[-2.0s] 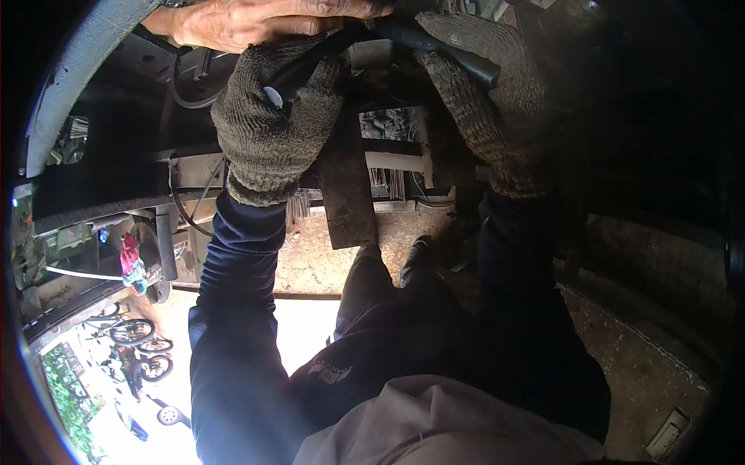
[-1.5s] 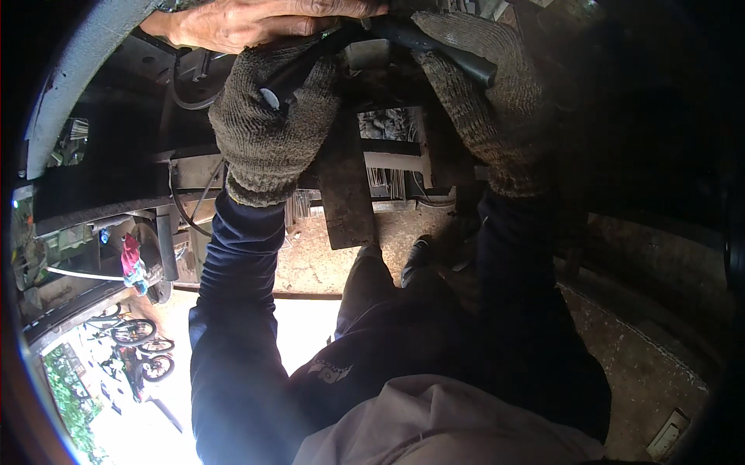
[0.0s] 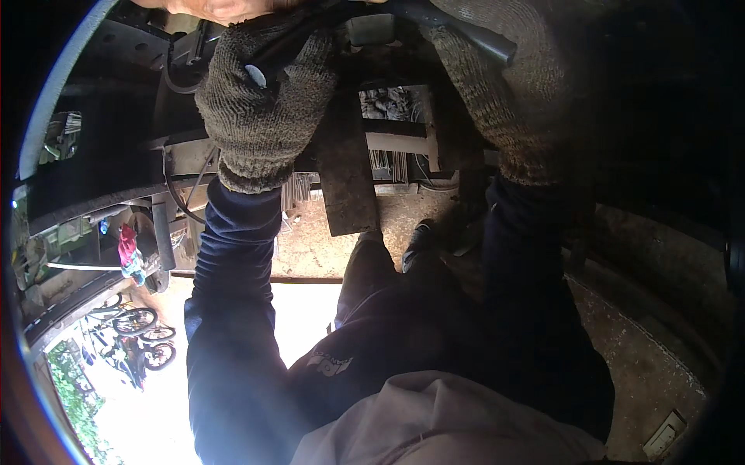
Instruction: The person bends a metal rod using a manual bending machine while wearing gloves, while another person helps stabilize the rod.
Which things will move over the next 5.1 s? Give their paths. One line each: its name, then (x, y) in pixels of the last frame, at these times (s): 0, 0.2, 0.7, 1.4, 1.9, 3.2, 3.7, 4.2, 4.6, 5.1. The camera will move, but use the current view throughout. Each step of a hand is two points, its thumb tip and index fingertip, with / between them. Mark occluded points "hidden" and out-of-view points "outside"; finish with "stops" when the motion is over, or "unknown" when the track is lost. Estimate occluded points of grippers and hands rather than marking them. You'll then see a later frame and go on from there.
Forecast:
left hand: (317, 41)/(290, 10) (317, 47)/(295, 15) (328, 55)/(291, 16) (321, 47)/(300, 13) (327, 49)/(294, 16) (333, 49)/(300, 14) (331, 48)/(297, 14) (313, 49)/(292, 16) (305, 52)/(283, 13) (257, 91)/(259, 82)

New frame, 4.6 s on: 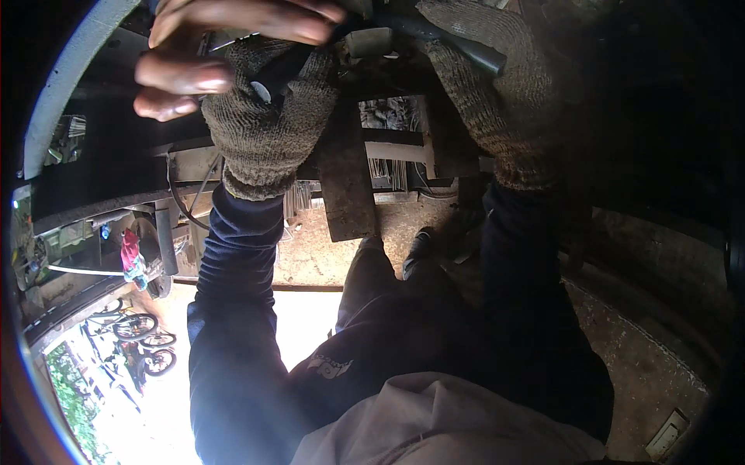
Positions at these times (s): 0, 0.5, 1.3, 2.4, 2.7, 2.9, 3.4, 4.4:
left hand: (304, 66)/(283, 28) (260, 104)/(262, 96) (283, 86)/(252, 73) (303, 59)/(280, 33) (313, 68)/(292, 38) (289, 72)/(265, 45) (296, 48)/(274, 33) (308, 54)/(290, 33)

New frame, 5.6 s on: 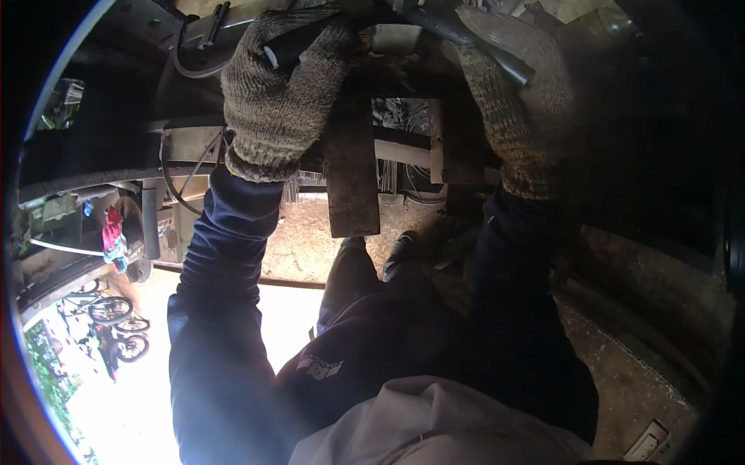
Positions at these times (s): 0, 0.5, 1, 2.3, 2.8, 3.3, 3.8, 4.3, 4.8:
right hand: (470, 50)/(484, 22) (473, 53)/(483, 22) (470, 51)/(481, 19) (471, 53)/(480, 27) (467, 52)/(480, 20) (461, 52)/(479, 20) (469, 52)/(481, 20) (461, 58)/(467, 28) (458, 53)/(468, 22)

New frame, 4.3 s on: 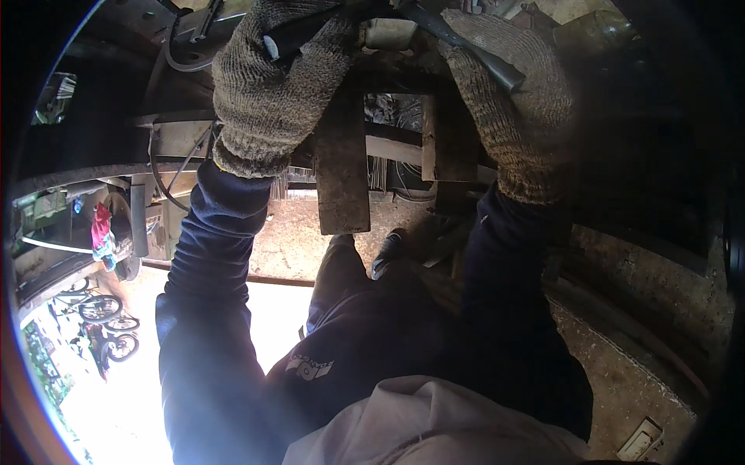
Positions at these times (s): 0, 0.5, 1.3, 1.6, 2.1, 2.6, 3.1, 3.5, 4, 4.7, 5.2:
right hand: (460, 55)/(468, 26) (457, 50)/(470, 19) (461, 47)/(476, 21) (460, 49)/(477, 21) (493, 74)/(477, 41) (481, 66)/(477, 30) (500, 68)/(482, 32) (532, 62)/(478, 34) (495, 70)/(483, 31) (525, 61)/(476, 33) (520, 60)/(476, 34)

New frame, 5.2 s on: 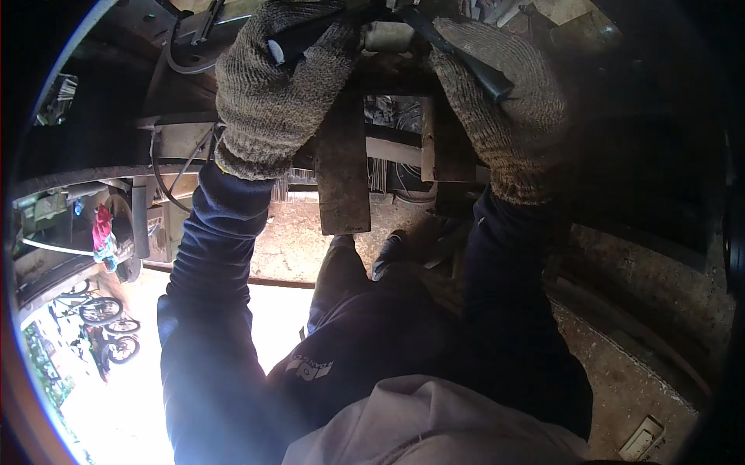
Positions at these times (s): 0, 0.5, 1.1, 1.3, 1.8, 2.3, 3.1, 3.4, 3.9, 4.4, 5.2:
left hand: (331, 40)/(329, 5) (334, 40)/(330, 5) (332, 42)/(332, 6) (335, 43)/(335, 8) (343, 40)/(344, 9) (345, 42)/(346, 10) (337, 42)/(337, 15) (339, 41)/(339, 12) (342, 44)/(339, 12) (343, 46)/(342, 9) (346, 43)/(352, 10)
right hand: (517, 61)/(473, 35) (460, 63)/(467, 28) (459, 45)/(469, 16) (453, 47)/(464, 18) (453, 50)/(460, 18) (456, 69)/(463, 23) (445, 70)/(456, 27) (436, 60)/(444, 26) (437, 63)/(446, 24) (437, 61)/(446, 25) (449, 47)/(458, 11)

